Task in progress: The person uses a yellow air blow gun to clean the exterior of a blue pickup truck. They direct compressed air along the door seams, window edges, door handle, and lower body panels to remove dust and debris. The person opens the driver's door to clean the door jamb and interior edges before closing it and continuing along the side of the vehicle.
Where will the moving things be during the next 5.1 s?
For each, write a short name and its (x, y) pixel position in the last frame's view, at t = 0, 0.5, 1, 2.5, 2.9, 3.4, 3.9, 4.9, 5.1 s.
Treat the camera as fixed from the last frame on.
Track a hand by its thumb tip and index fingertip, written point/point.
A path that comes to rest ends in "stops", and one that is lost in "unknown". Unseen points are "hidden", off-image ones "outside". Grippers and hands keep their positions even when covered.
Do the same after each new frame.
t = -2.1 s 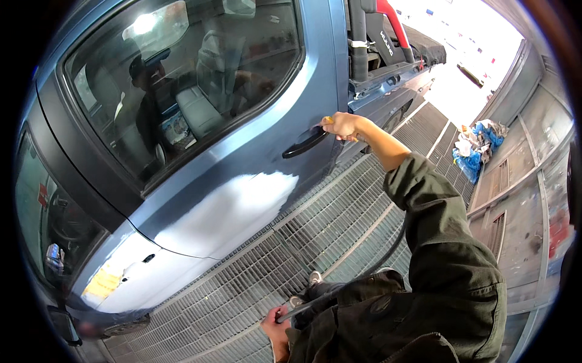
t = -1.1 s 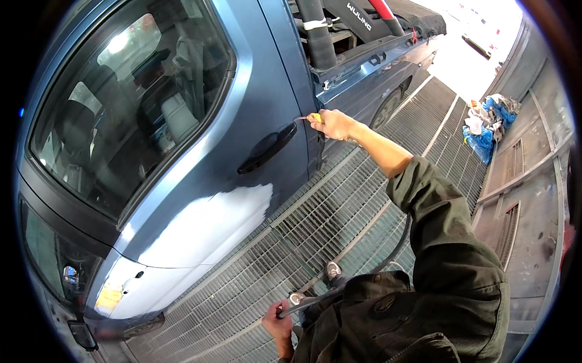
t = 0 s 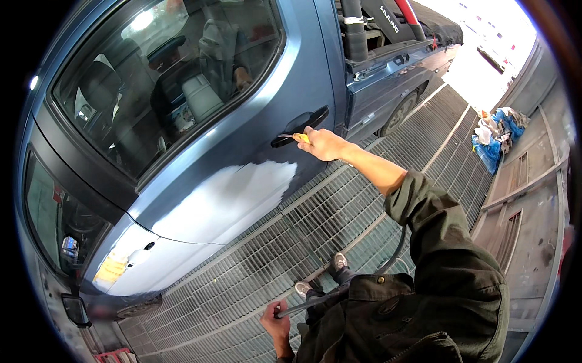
yellow air blow gun: (301, 138) (294, 166) (318, 174) (319, 163) (322, 159) (344, 142) (345, 118) (332, 92) (321, 114)
gray air hose: (350, 289) (335, 291) (306, 280) (315, 313) (320, 309) (324, 305) (350, 275) (343, 251) (347, 263)
left hand: (284, 301)/(280, 304) (271, 305)/(267, 307) (243, 318)/(240, 312) (294, 305)/(287, 304) (300, 300)/(294, 298) (302, 295)/(297, 294) (303, 281)/(299, 284) (251, 291)/(258, 297) (247, 295)/(255, 302)
right hand: (300, 145)/(310, 138) (295, 173)/(304, 165) (313, 178)/(318, 176) (321, 157)/(317, 169) (326, 153)/(321, 164) (350, 136)/(344, 147) (345, 118)/(352, 120) (330, 99)/(339, 91) (321, 119)/(326, 109)

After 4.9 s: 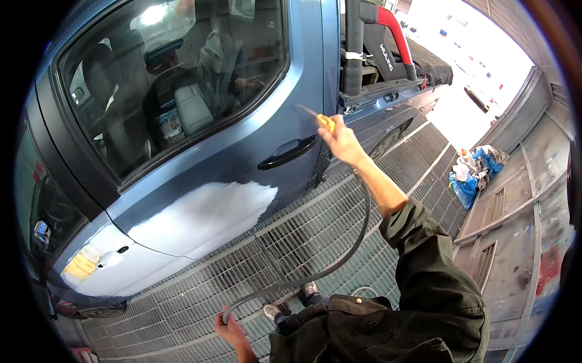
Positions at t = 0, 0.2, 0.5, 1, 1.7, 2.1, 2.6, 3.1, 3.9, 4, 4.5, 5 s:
yellow air blow gun: (325, 123) (311, 143) (306, 160) (284, 192) (287, 207) (280, 214) (293, 200) (298, 193) (326, 178) (337, 171) (320, 164) (286, 177)
gray air hose: (318, 276) (321, 287) (322, 298) (299, 310) (282, 323) (264, 334) (301, 337) (311, 336) (328, 328) (332, 319) (328, 297) (310, 299)
left hand: (224, 308)/(231, 315) (220, 312)/(228, 320) (223, 314)/(230, 321) (215, 319)/(221, 325) (208, 328)/(211, 335) (199, 335)/(203, 343) (203, 334)/(205, 340) (211, 329)/(214, 333) (222, 322)/(227, 329) (223, 319)/(228, 324) (232, 309)/(238, 317) (223, 313)/(227, 321)
right hand: (322, 130)/(331, 123) (311, 147)/(316, 138) (305, 164)/(310, 158) (282, 202)/(287, 193) (281, 213)/(287, 208) (281, 211)/(275, 215) (301, 192)/(287, 201) (305, 189)/(292, 196) (334, 172)/(323, 178) (343, 165)/(334, 173) (321, 167)/(326, 163) (288, 182)/(296, 176)

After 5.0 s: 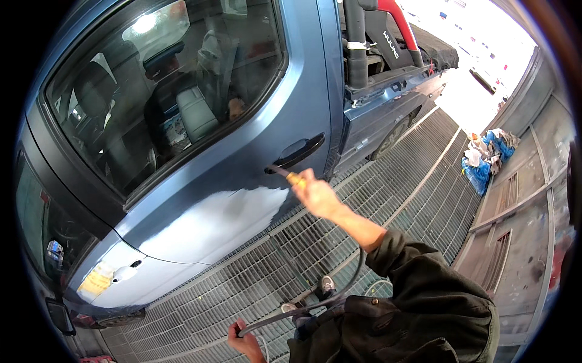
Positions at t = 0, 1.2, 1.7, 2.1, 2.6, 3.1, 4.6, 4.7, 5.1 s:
yellow air blow gun: (295, 180) (313, 217) (320, 224) (236, 240) (236, 254) (286, 258) (252, 323) (260, 323) (303, 326)
gray air hose: (326, 302) (331, 323) (336, 339) (302, 362) (283, 345) (250, 311) (264, 361) (272, 359) (289, 362)
blue pickup driver's door: (85, 260) (85, 260) (85, 260) (85, 260) (85, 260) (93, 267) (98, 291) (104, 294) (107, 304)
left hand: (239, 321)/(243, 328) (254, 348)/(260, 355) (259, 360)/(269, 362) outside (237, 362)/(227, 354) (155, 274)/(149, 257) (158, 319)/(158, 320) (160, 325)/(161, 326) (162, 335)/(162, 337)
right hand: (296, 186)/(304, 178) (312, 217)/(312, 218) (319, 221)/(318, 226) (228, 248)/(230, 243) (230, 264)/(232, 256) (285, 256)/(281, 256) (247, 329)/(244, 321) (251, 329)/(248, 321) (295, 332)/(293, 331)

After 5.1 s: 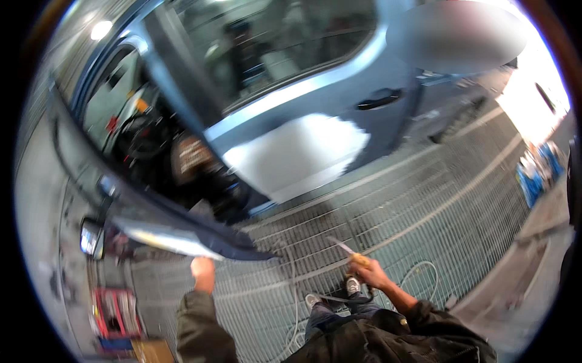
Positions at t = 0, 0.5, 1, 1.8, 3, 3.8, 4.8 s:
yellow air blow gun: (360, 260) (385, 258) (369, 255) (272, 285) (251, 320) (204, 274) (201, 261)
gray air hose: (336, 299) (337, 296) (333, 297) (268, 298) (238, 271) (231, 230) (230, 230)
blue pickup driver's door: (159, 222) (151, 240) (141, 262) outside (155, 334) (126, 320) (136, 309)
left hand: (207, 264)/(206, 267) (232, 259)/(213, 265) (221, 306)/(214, 308) outside (246, 356)/(249, 354) outside (252, 359)/(255, 361)
right hand: (352, 265)/(349, 265) (377, 259)/(375, 262) (361, 261)/(359, 256) (274, 290)/(271, 283) (254, 318)/(250, 316) (209, 275)/(208, 272) (202, 263)/(205, 262)

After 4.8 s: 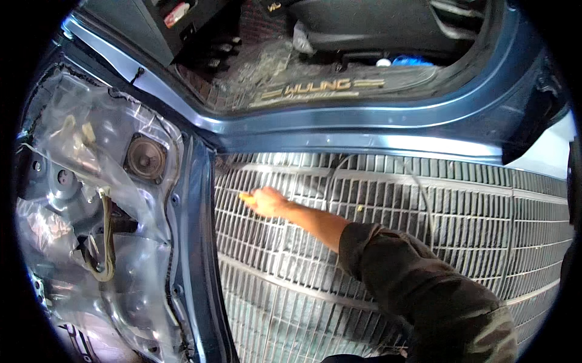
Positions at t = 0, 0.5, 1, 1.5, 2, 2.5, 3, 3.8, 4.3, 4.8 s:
yellow air blow gun: (247, 199) (229, 174) (230, 167) (246, 206) (236, 179) (222, 175) (245, 206) outside outside outside
gray air hose: (344, 162) (335, 165) (338, 166) (352, 172) (340, 189) (335, 190) (338, 193) (319, 322) outside outside
blue pickup driver's door: (86, 240) (77, 247) (74, 247) (73, 237) (65, 243) (64, 251) (83, 227) (133, 307) (107, 324) (80, 296)
right hand: (247, 205)/(256, 204) (226, 179)/(238, 183) (225, 172)/(235, 177) (241, 215)/(246, 224) (226, 174)/(227, 189) (215, 176)/(223, 187) (236, 208)/(240, 219) outside outside outside

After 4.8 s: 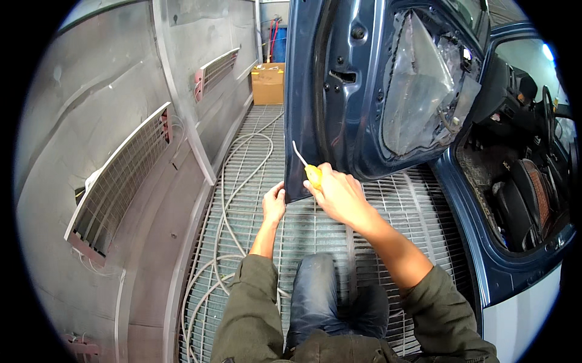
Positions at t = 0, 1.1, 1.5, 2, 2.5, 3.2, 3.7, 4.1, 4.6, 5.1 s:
yellow air blow gun: (313, 175) (336, 132) (332, 27) (316, 118) (305, 229) (317, 237) (395, 192) (431, 168) (446, 269) (457, 329)
gray air hose: (223, 218) (392, 232) (412, 195) (390, 223) (380, 231) (393, 216) (422, 224) (424, 231) (426, 229) (429, 265)
blue pickup driver's door: (391, 77) (398, 81) (396, 67) (395, 78) (388, 88) (376, 83) (393, 92) (393, 93) (402, 100) (413, 88)
left hand: (283, 190)/(283, 183) (284, 146)/(284, 144) (284, 118)/(283, 117) (287, 172)/(285, 170) (282, 206)/(284, 208) (253, 152)/(254, 150) (247, 125)/(245, 120) (249, 133)/(246, 129) (268, 143)/(265, 139) (269, 155)/(271, 156)
right hand: (309, 184)/(323, 174) (327, 138)/(344, 135) (323, 37)/(347, 42) (309, 128)/(330, 125) (303, 234)/(314, 231) (319, 242)/(324, 233) (395, 194)/(395, 196) (428, 167)/(424, 172) (444, 263)/(443, 267) (460, 323)/(457, 325)

